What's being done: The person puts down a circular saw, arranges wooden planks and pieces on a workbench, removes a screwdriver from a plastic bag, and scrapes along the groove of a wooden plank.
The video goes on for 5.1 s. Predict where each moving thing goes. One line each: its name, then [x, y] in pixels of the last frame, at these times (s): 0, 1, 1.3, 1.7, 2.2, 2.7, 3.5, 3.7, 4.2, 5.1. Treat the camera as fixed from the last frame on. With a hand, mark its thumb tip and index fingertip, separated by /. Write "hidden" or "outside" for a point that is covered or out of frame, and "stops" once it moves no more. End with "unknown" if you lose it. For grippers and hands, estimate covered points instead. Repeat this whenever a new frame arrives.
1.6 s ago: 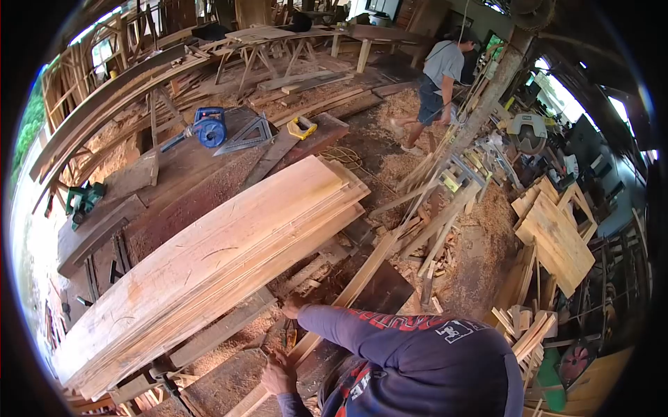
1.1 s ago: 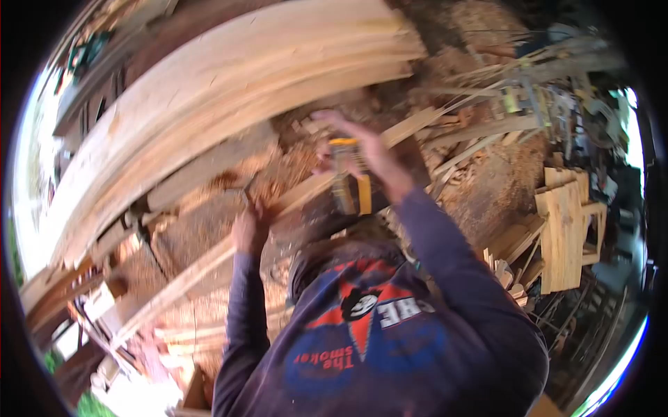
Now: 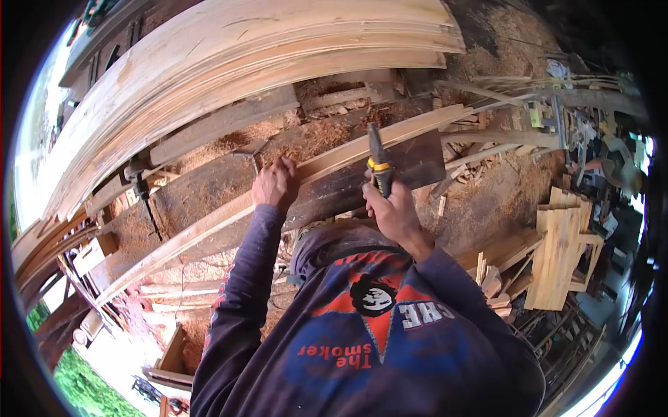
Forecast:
yellow and black pliers: [380, 167] [511, 128] [477, 125] [418, 143] [306, 206] [296, 212] [325, 197] [317, 191] [273, 208] [204, 265]
left hand: [286, 160]/[283, 169] [368, 126]/[357, 129] [373, 120]/[362, 133] [345, 126]/[341, 126] [237, 187]/[230, 186] [244, 187]/[234, 189] [218, 194]/[219, 194] [223, 197]/[221, 196] [207, 190]/[212, 186] [164, 220]/[164, 212]
right hand: [369, 186]/[370, 180] [497, 133]/[493, 136] [466, 139]/[468, 139] [411, 166]/[409, 158] [298, 238]/[300, 234] [296, 236]/[297, 232] [318, 229]/[315, 224] [325, 222]/[325, 221] [281, 242]/[283, 231] [206, 285]/[205, 273]

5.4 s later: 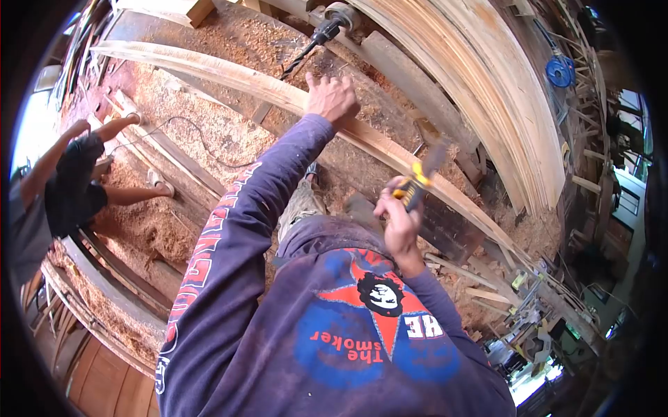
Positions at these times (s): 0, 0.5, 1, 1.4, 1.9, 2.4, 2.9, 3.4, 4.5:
yellow and black pliers: [419, 177] [406, 155] [339, 144] [340, 120] [268, 124] [233, 95] [230, 89] [188, 80] [157, 72]
left hand: [349, 96]/[344, 83] [311, 60]/[315, 54] [297, 69]/[295, 67] [294, 55]/[296, 54] [230, 50]/[227, 49] [234, 55]/[230, 54] [212, 28]/[220, 29] [191, 38]/[188, 37] [151, 35]/[159, 35]
right hand: [383, 194]/[381, 190] [378, 181]/[381, 164] [334, 168]/[335, 172] [321, 155]/[320, 149] [234, 126]/[239, 117] [214, 128]/[217, 137] [210, 111]/[216, 113] [166, 96]/[171, 92] [153, 91]/[159, 93]

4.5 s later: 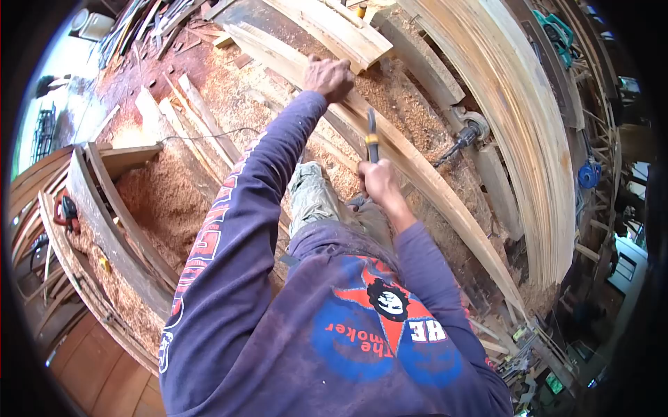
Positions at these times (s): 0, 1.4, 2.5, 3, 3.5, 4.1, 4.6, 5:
yellow and black pliers: [373, 140] [342, 108] [280, 57] [241, 58] [310, 103] [399, 103] [385, 109] [371, 101]
long narrow grooved wooden plank: [428, 182] [428, 182] [428, 182] [428, 182] [402, 157] stops
left hand: [342, 71]/[345, 73] [281, 29]/[275, 35] [227, 11]/[231, 14] [239, 23]/[244, 27] [230, 12]/[243, 25] [243, 44]/[242, 37] [237, 64]/[224, 54] [267, 225]/[263, 228]
right hand: [369, 162]/[366, 161] [290, 95]/[299, 90] [226, 60]/[238, 53] [215, 79]/[223, 80] [279, 116]/[281, 126] [381, 118]/[396, 120] [392, 122]/[399, 109] [364, 92]/[368, 90]

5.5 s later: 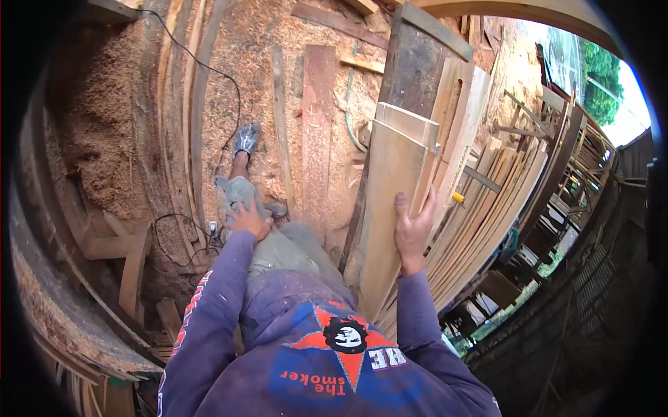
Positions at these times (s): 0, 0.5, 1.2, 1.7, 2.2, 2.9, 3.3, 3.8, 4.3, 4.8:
long narrow grooved wooden plank: [384, 240] [394, 246] [355, 265] [343, 274] [372, 273] [421, 253] [421, 255] [373, 251] [359, 233] [359, 222]
left hand: [269, 212]/[253, 196] [267, 204]/[243, 183] [278, 193]/[255, 170] [279, 193]/[255, 171] [275, 197]/[252, 176] [269, 209]/[247, 193] [269, 210]/[248, 193] [270, 199]/[249, 180] [273, 198]/[252, 178] [268, 199]/[246, 181]
right hand: [407, 197]/[430, 186] [396, 198]/[415, 187] [390, 216]/[410, 203] [392, 211]/[412, 198] [384, 224]/[406, 204] [392, 201]/[406, 190] [393, 200]/[406, 187] [389, 210]/[414, 192] [394, 196]/[421, 181] [399, 197]/[423, 184]

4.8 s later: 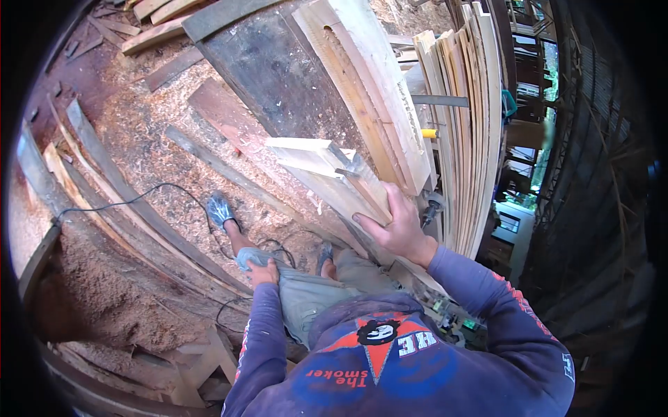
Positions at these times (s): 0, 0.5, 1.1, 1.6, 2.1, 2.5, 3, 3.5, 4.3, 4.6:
long narrow grooved wooden plank: [360, 203] [396, 254] [416, 270] [416, 270] [416, 270] [416, 270] [416, 270] [404, 276] [404, 280] [402, 285]
left hand: [271, 261]/[244, 262] [250, 296]/[240, 295] [400, 285]/[401, 279] [432, 285]/[438, 276] [424, 279]/[429, 270] [424, 279]/[430, 270] [449, 299]/[456, 293] [442, 299]/[443, 298] [442, 302]/[435, 297] [440, 303]/[432, 297]
right hand: [362, 218]/[376, 184] [370, 228]/[381, 195] [422, 298]/[421, 294] [393, 343]/[390, 343] [414, 342]/[412, 343] [438, 323]/[436, 323] [452, 307]/[446, 304] [442, 295]/[440, 294] [440, 301]/[439, 304] [440, 303]/[439, 307]

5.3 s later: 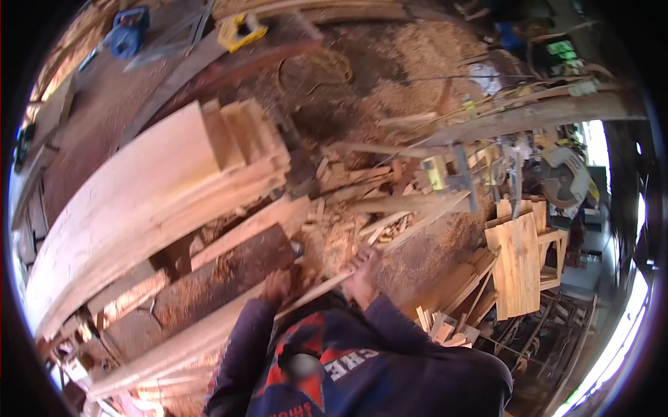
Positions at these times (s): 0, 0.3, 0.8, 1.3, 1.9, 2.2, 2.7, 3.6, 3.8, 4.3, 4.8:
long narrow grooved wooden plank: [198, 339] [209, 336] [203, 339] [202, 340] [201, 340] [200, 340] [192, 330] [170, 314] [162, 313] [176, 288] [176, 288]
left hand: [311, 278]/[300, 273] [315, 278]/[298, 282] [314, 281]/[297, 277] [314, 282]/[296, 280] [313, 281]/[294, 282] [313, 281]/[297, 278] [300, 303]/[287, 287] [290, 305]/[286, 299] [288, 324]/[279, 316] [263, 387]/[249, 385] [272, 376]/[264, 374]
right hand: [364, 248]/[364, 257] [366, 243]/[371, 255] [367, 243]/[373, 257] [366, 243]/[372, 255] [367, 244]/[374, 257] [367, 244]/[373, 257] [362, 239]/[364, 254] [363, 283]/[350, 287] [341, 287]/[342, 294] [315, 356]/[315, 350] [350, 372]/[354, 360]

